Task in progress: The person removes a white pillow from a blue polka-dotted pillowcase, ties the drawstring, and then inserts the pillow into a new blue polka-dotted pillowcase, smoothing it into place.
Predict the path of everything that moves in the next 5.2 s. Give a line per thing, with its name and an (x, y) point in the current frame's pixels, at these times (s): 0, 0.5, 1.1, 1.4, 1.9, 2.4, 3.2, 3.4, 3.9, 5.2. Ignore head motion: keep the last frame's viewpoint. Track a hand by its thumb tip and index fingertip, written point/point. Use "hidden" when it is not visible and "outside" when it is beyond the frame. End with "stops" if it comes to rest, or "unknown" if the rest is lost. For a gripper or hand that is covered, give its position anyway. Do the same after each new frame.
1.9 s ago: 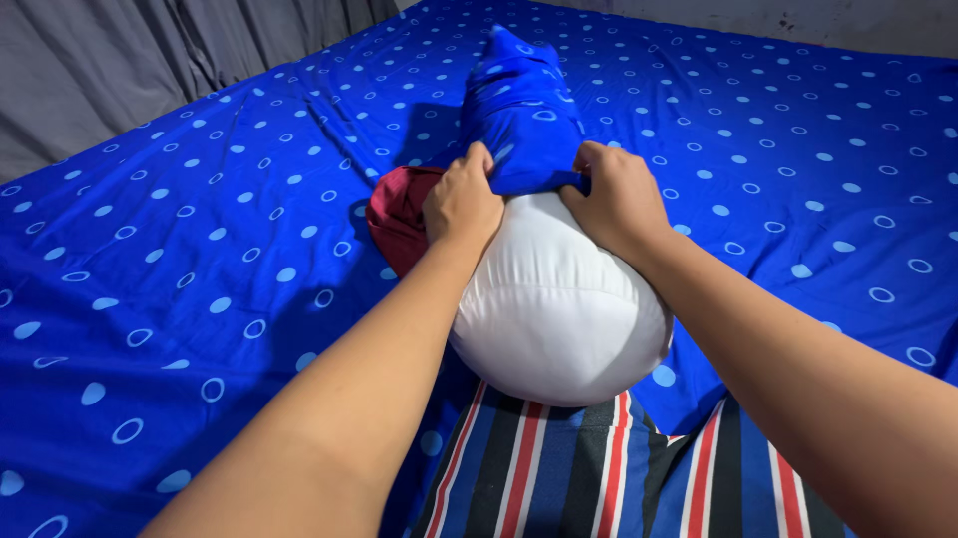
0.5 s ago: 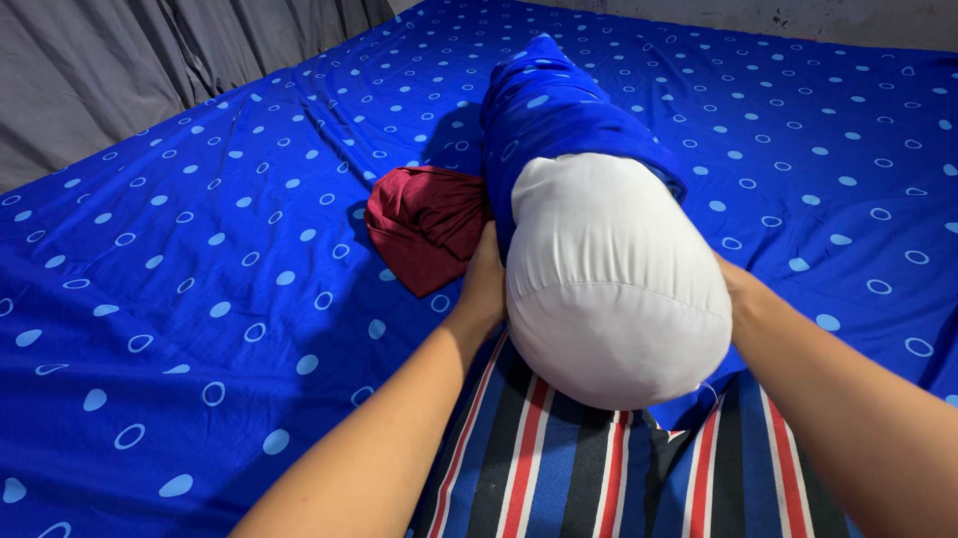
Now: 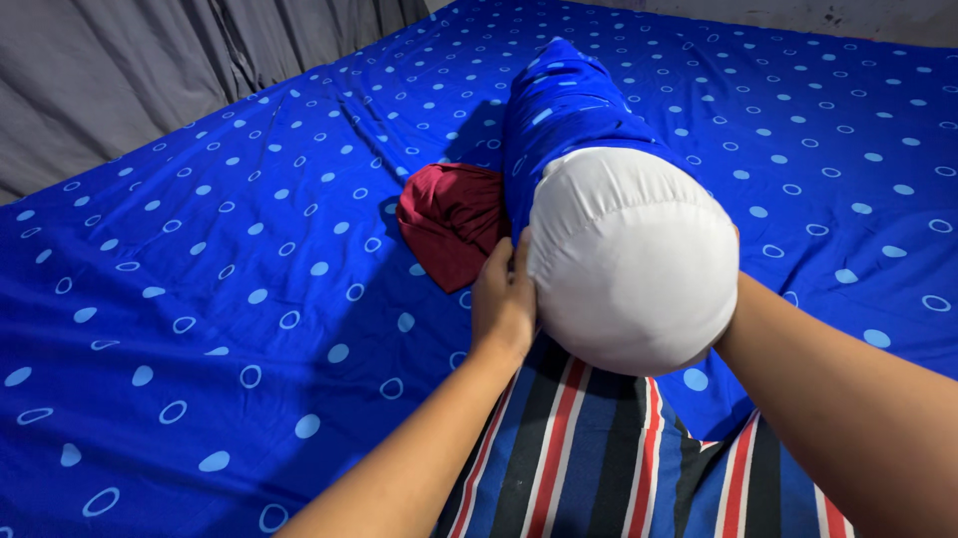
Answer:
white bolster pillow: (632, 257) (644, 261) (635, 253) (619, 248) (603, 294) (590, 287) (597, 308) (610, 306) (617, 293) (592, 261)
blue polka-dot pillowcase: (566, 108) (548, 107) (539, 104) (549, 92) (631, 117) (643, 116) (639, 131) (633, 128) (563, 136) (523, 110)
left hand: (529, 237)/(519, 244) (662, 269)/(666, 170) (661, 282)/(602, 155) (623, 250)/(573, 157) (601, 249)/(567, 209) (577, 227)/(550, 200) (529, 216)/(528, 201) (587, 223)/(576, 201) (560, 244)/(543, 231) (473, 250)/(473, 245)
right hand: (627, 234)/(625, 223) (643, 177)/(632, 143) (595, 151)/(598, 149) (581, 156)/(591, 144) (586, 215)/(574, 184) (603, 201)/(598, 167) (570, 273)/(605, 186) (625, 238)/(642, 195) (606, 233)/(609, 181) (605, 182)/(625, 156)

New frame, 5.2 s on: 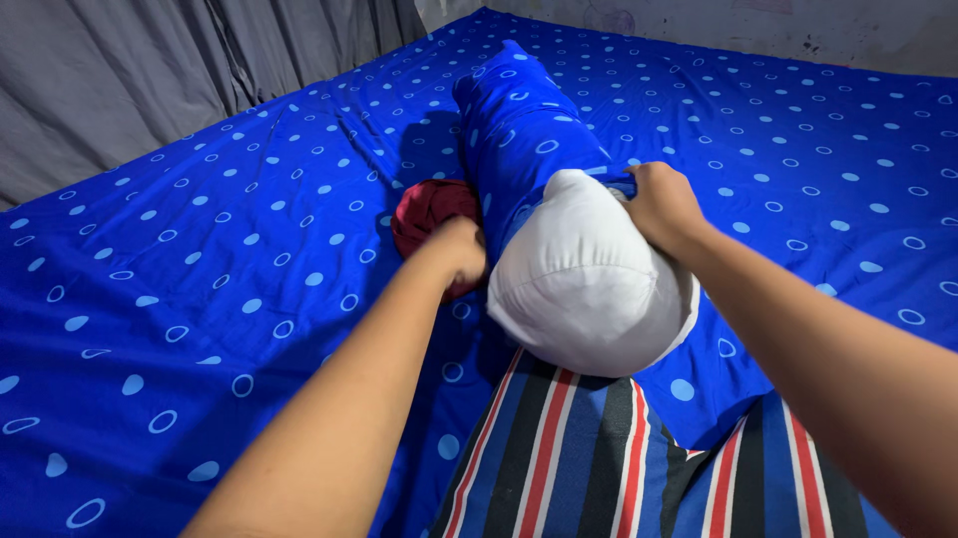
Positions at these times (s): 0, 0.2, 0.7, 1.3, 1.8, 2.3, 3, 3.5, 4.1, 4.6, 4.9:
white bolster pillow: (590, 276) (565, 296) (582, 307) (587, 322) (579, 333) (546, 355) (564, 368) (558, 391) (535, 387) (547, 407) (550, 421)
blue polka-dot pillowcase: (524, 131) (500, 110) (499, 121) (487, 137) (472, 144) (501, 142) (509, 135) (524, 152) (574, 158) (606, 193) (549, 164)
left hand: (473, 264)/(474, 260) (558, 190)/(539, 155) (545, 228)/(525, 156) (527, 220)/(539, 200) (527, 241)/(525, 218) (521, 177)/(486, 159) (556, 194)/(544, 196) (506, 199)/(507, 179) (534, 217)/(541, 191) (580, 179)/(572, 181) (566, 190)/(549, 192)
right hand: (602, 200)/(621, 176) (566, 196)/(579, 178) (562, 234)/(557, 233) (559, 198)/(541, 161) (549, 209)/(554, 207) (558, 215)/(561, 233) (571, 215)/(590, 179) (552, 213)/(547, 201) (565, 213)/(560, 217) (631, 197)/(633, 201) (596, 208)/(595, 199)

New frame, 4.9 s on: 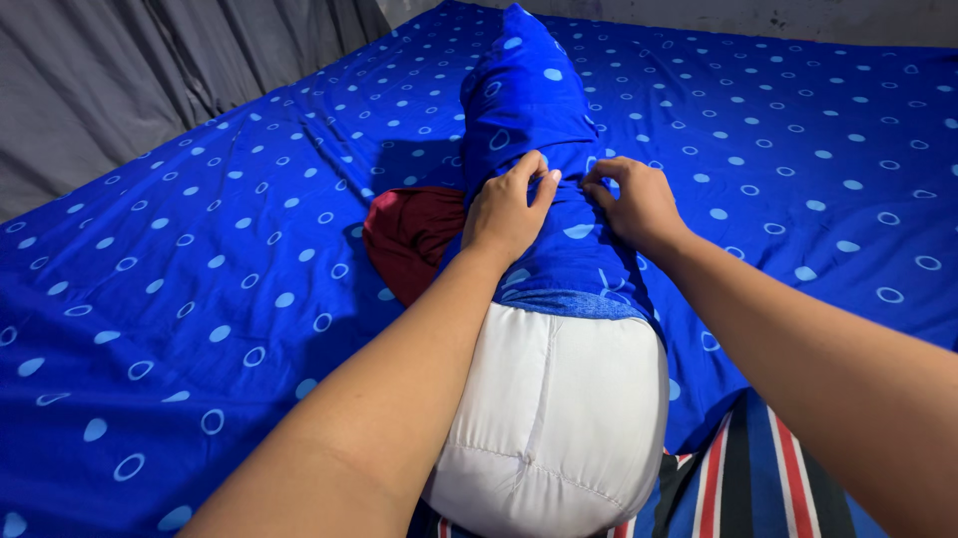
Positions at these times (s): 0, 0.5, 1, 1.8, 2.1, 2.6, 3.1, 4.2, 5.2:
white bolster pillow: (549, 415) (548, 427) (538, 422) (519, 411) (543, 400) (632, 401) (587, 415) (594, 417) (661, 401)
blue polka-dot pillowcase: (539, 149) (526, 157) (536, 173) (517, 183) (529, 176) (506, 185) (486, 204) (487, 195) (568, 186)
left hand: (557, 178)/(540, 180) (531, 186)/(515, 191) (509, 215)/(500, 215) (491, 210)/(465, 212) (474, 178)/(453, 184) (436, 218)/(426, 199) (474, 149)/(466, 149) (487, 155)/(483, 155) (526, 183)/(505, 164)
right hand: (590, 194)/(589, 184) (566, 202)/(561, 188) (526, 220)/(539, 216) (595, 236)/(572, 260) (595, 175)/(580, 189) (535, 145)/(542, 147) (523, 174)/(513, 166) (511, 180)/(509, 161) (550, 117)/(557, 119)

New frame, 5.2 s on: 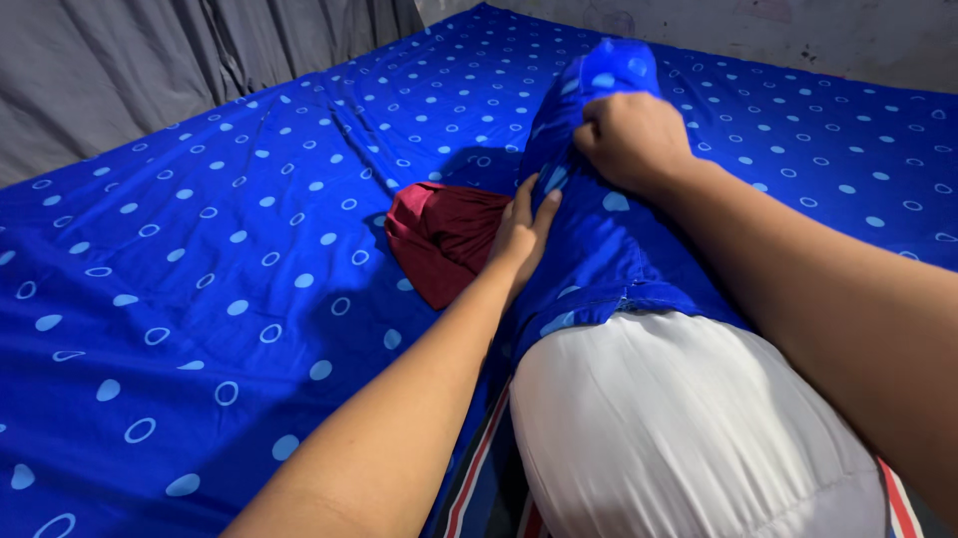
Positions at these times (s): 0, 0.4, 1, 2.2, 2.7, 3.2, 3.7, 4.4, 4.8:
white bolster pillow: (681, 426) (678, 425) (570, 444) (587, 485) (599, 491) (598, 490) (582, 462) (592, 333) (591, 366)
blue polka-dot pillowcase: (599, 202) (610, 209) (557, 212) (573, 251) (569, 247) (582, 253) (562, 233) (571, 157) (570, 172)
left hand: (556, 196)/(535, 176) (529, 241)/(516, 239) (481, 182)/(483, 173) (538, 164)/(529, 178) (528, 160)/(527, 179) (542, 192)/(522, 211) (468, 229)/(480, 297) (522, 173)/(464, 148) (506, 186)/(476, 182)
right hand: (589, 132)/(595, 135) (677, 176)/(657, 171) (616, 184)/(614, 194) (591, 192)/(593, 173) (573, 194)/(569, 188) (555, 207)/(560, 217) (652, 236)/(624, 292) (636, 174)/(668, 136) (622, 264)/(606, 170)

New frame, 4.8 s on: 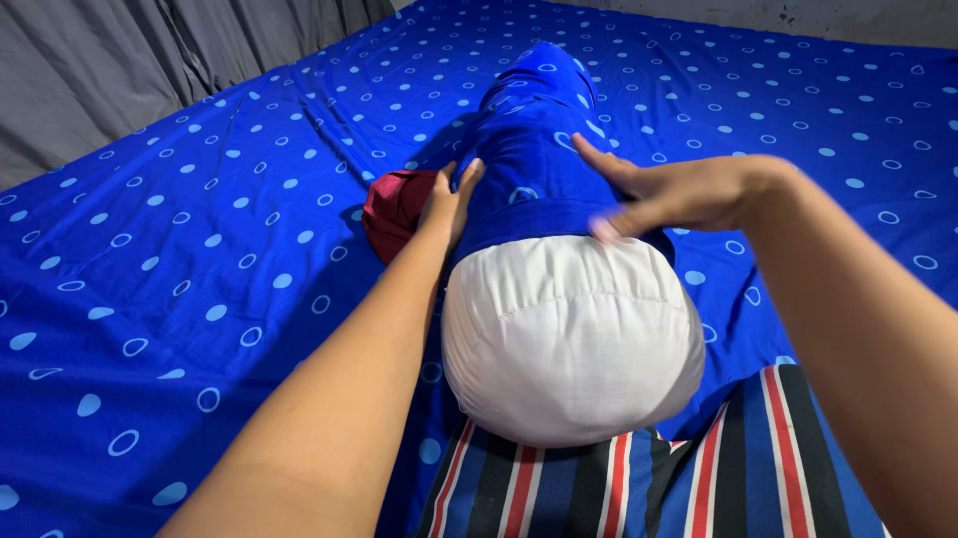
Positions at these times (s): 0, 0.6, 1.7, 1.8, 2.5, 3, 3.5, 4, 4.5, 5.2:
white bolster pillow: (570, 338) (555, 252) (587, 291) (584, 289) (562, 294) (568, 275) (560, 283) (577, 257) (597, 209) (639, 258)
blue polka-dot pillowcase: (539, 146) (533, 114) (538, 128) (539, 133) (562, 139) (583, 129) (573, 138) (574, 124) (594, 94) (613, 118)
left hand: (478, 165)/(450, 164) (467, 163)/(476, 190) (578, 290)/(551, 229) (570, 283)/(547, 232) (557, 284)/(537, 255) (543, 228)/(540, 199) (482, 267)/(508, 220) (514, 243)/(496, 227) (511, 201)/(543, 214) (562, 211)/(530, 197)
right hand: (589, 232)/(573, 142) (586, 208)/(568, 133) (559, 215)/(550, 201) (557, 226)/(550, 214) (563, 255)/(567, 237) (630, 236)/(634, 211) (634, 306)/(645, 272) (630, 281)/(632, 263) (649, 241)/(643, 240) (670, 308)/(671, 307)

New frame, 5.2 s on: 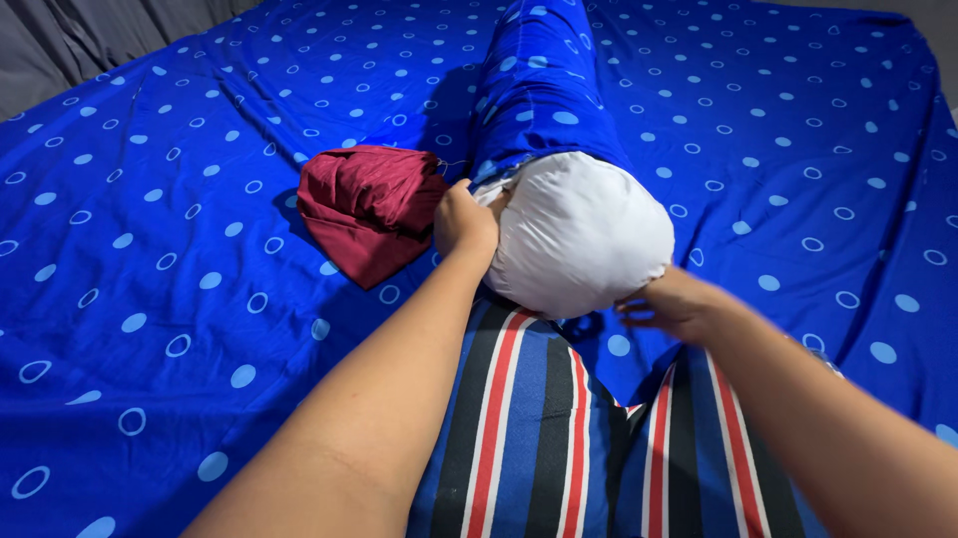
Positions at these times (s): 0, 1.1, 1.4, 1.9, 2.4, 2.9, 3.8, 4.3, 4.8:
white bolster pillow: (578, 233) (611, 247) (604, 210) (542, 233) (530, 260) (537, 315) (486, 223) (495, 222) (487, 291)
blue polka-dot pillowcase: (539, 90) (544, 134) (497, 147) (446, 90) (437, 101) (454, 150) (450, 120) (446, 123) (463, 170)
left hand: (498, 192)/(464, 179) (622, 257)/(588, 254) (597, 268)/(567, 252) (495, 160)/(475, 153) (478, 126)/(488, 115) (469, 181)/(453, 153) (378, 161)/(391, 179) (487, 271)/(367, 184) (373, 294)/(373, 217)
right hand: (612, 281)/(613, 279) (609, 206)/(635, 192) (583, 187)/(612, 184) (558, 139)/(543, 147) (522, 188)/(518, 168) (529, 301)/(512, 283) (525, 219)/(516, 214) (555, 233)/(560, 252) (571, 322)/(602, 338)

